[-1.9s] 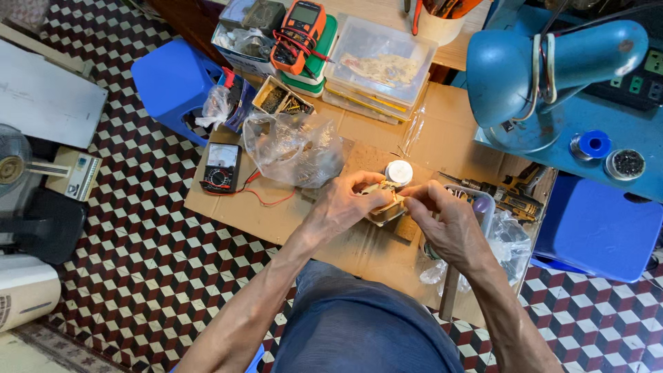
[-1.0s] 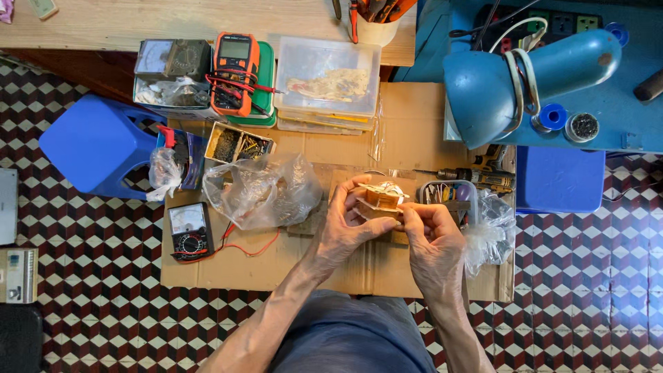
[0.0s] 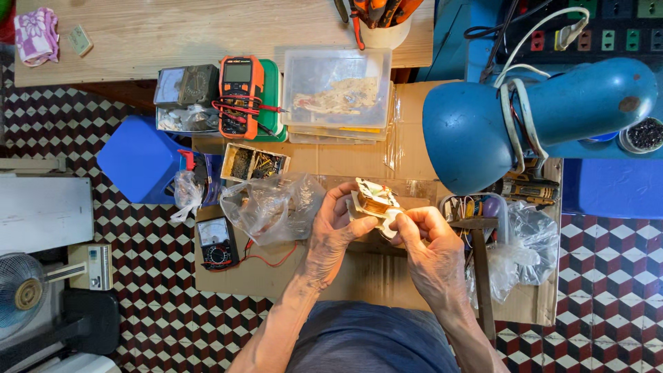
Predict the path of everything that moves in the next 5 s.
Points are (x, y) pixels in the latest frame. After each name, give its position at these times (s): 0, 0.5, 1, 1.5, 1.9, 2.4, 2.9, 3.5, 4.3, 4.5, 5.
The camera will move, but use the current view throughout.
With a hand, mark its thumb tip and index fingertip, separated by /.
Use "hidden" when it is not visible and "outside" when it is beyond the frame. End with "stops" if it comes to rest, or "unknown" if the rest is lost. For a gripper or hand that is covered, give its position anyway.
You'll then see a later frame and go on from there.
small transformer bobbin with copper winding: (373, 202) (364, 207) (357, 211) (347, 210) (348, 215) (353, 214) (351, 219) (347, 225) (349, 226) (353, 225) (363, 229)
left hand: (370, 222)/(358, 186) (348, 213)/(353, 191) (348, 224)/(351, 194) (328, 214)/(347, 197) (325, 210)/(340, 200) (340, 221)/(352, 204) (334, 222)/(349, 208) (317, 214)/(348, 212) (336, 227)/(351, 217) (336, 228)/(352, 218) (336, 235)/(352, 222)
right hand: (400, 219)/(399, 222) (387, 222)/(388, 227) (378, 228)/(380, 229) (371, 230)/(373, 233) (372, 232)/(374, 237) (377, 235)/(377, 237) (373, 239)/(377, 241) (373, 244)/(378, 248) (367, 240)/(370, 243) (371, 234)/(371, 234) (385, 236)/(376, 230)

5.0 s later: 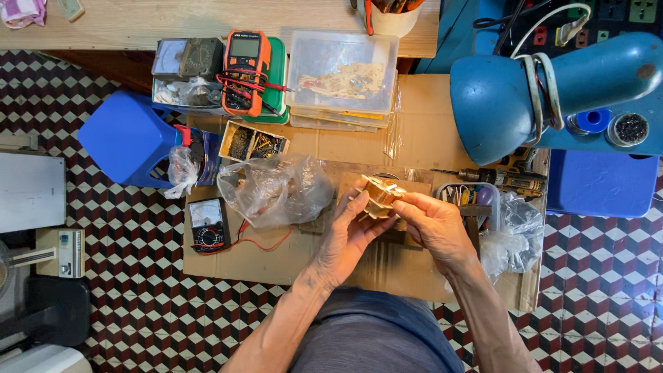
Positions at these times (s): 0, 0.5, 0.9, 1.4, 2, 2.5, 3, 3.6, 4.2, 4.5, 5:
small transformer bobbin with copper winding: (380, 197) (392, 222) (383, 221) (385, 222) (387, 223) (390, 231) (389, 232) (383, 234) (383, 232) (380, 236) (375, 234)
left hand: (358, 198)/(370, 189) (378, 224)/(391, 210) (373, 224)/(382, 204) (375, 222)/(388, 210) (376, 225)/(386, 200) (380, 240)/(382, 201) (390, 246)/(392, 204) (385, 248)/(379, 208) (382, 241)/(385, 214) (382, 238)/(382, 209) (386, 244)/(378, 205)
right hand: (400, 204)/(389, 200) (415, 217)/(403, 220) (409, 212)/(406, 216) (408, 210)/(408, 214) (407, 208)/(407, 212) (406, 210)/(406, 215) (408, 212)/(408, 215) (405, 219)/(405, 218) (401, 222)/(408, 220) (399, 225)/(406, 223) (397, 231)/(404, 228)

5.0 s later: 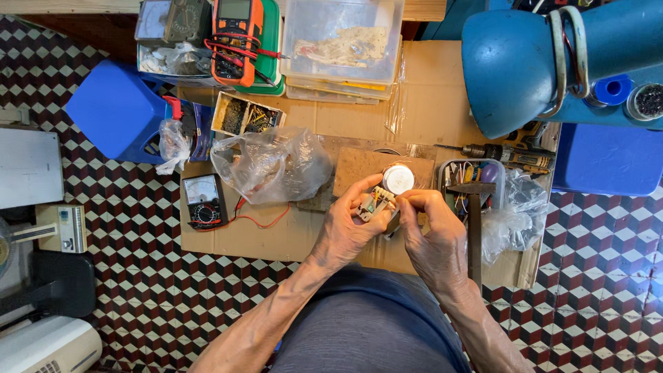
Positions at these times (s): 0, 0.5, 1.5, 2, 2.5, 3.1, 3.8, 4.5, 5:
small transformer bobbin with copper winding: (377, 206) (374, 207) (378, 199) (377, 201) (379, 199) (382, 203) (386, 209) (385, 208) (388, 217)
left hand: (388, 216)/(381, 177) (381, 219)/(375, 186) (377, 213)/(373, 175) (376, 208)/(376, 179) (378, 209)/(375, 175) (383, 213)/(377, 179) (389, 210)/(386, 174) (395, 213)/(385, 176) (393, 226)/(387, 173)

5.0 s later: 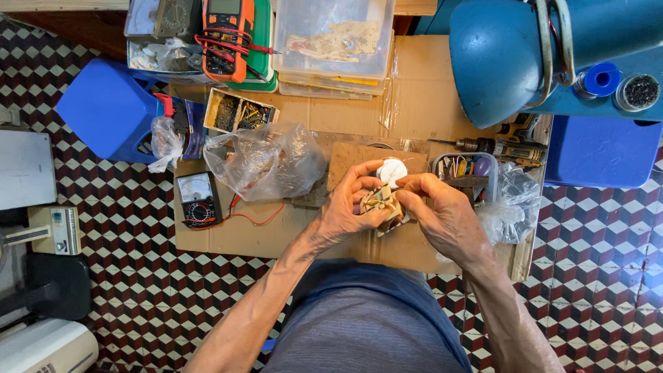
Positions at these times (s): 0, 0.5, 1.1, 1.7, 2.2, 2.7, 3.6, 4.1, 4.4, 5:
small transformer bobbin with copper winding: (382, 207) (383, 204) (380, 199) (376, 196) (372, 198) (373, 207) (380, 201) (376, 202) stops
left hand: (388, 215)/(381, 164) (382, 218)/(382, 164) (381, 206)/(386, 177) (384, 202)/(379, 169) (382, 205)/(379, 167) (377, 217)/(377, 173) (376, 207)/(369, 178) (374, 204)/(368, 171) (381, 204)/(368, 171) (374, 197)/(368, 167)

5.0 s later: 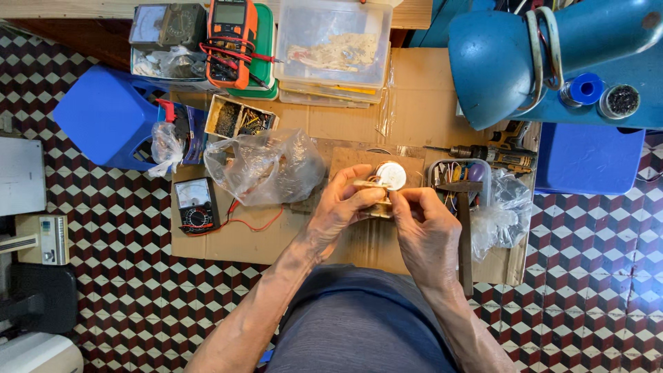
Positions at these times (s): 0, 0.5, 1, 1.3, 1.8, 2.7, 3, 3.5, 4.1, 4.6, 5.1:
small transformer bobbin with copper winding: (375, 199) (371, 189) (370, 171) (381, 184) (380, 257) (379, 239) (372, 218) (378, 204) (391, 197) (379, 222) (343, 184)
left hand: (377, 196)/(369, 169) (365, 205)/(357, 165) (356, 179)/(360, 148) (361, 193)/(369, 153) (363, 288)/(371, 215) (373, 270)/(360, 199) (373, 255)/(354, 185) (368, 235)/(349, 165) (380, 234)/(363, 148) (365, 259)/(358, 178) (314, 203)/(326, 150)
right hand: (395, 196)/(399, 197) (396, 198)/(395, 198) (399, 208)/(395, 209) (401, 206)/(396, 209) (406, 192)/(407, 196) (391, 230)/(394, 222) (398, 259)/(403, 261) (402, 262)/(400, 253) (400, 203)/(387, 188) (393, 165)/(395, 159) (386, 163)/(394, 160)

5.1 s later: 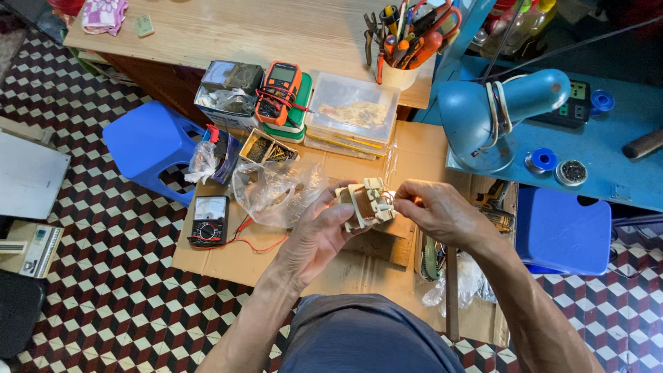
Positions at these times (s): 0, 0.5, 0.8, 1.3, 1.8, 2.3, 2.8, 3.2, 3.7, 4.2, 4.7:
small transformer bobbin with copper winding: (366, 204) (356, 191) (375, 215) (382, 230) (376, 221) (371, 213) (382, 197) (384, 185) (380, 175) (387, 184) (381, 169)
left hand: (348, 209)/(356, 184) (338, 192)/(349, 184) (357, 218)/(367, 194) (369, 241)/(373, 204) (371, 240)/(369, 196) (375, 235)/(367, 191) (381, 225)/(366, 182) (384, 212)/(366, 169) (380, 199)/(362, 159) (381, 194)/(368, 170) (366, 169)/(375, 157)
right hand: (393, 201)/(399, 203) (393, 200)/(398, 204) (386, 184)/(389, 186) (381, 188)/(384, 187) (381, 198)/(388, 196) (388, 202)/(394, 204) (400, 224)/(404, 224) (402, 217)/(407, 222) (402, 215)/(404, 217) (402, 212)/(402, 214) (403, 208)/(402, 210)

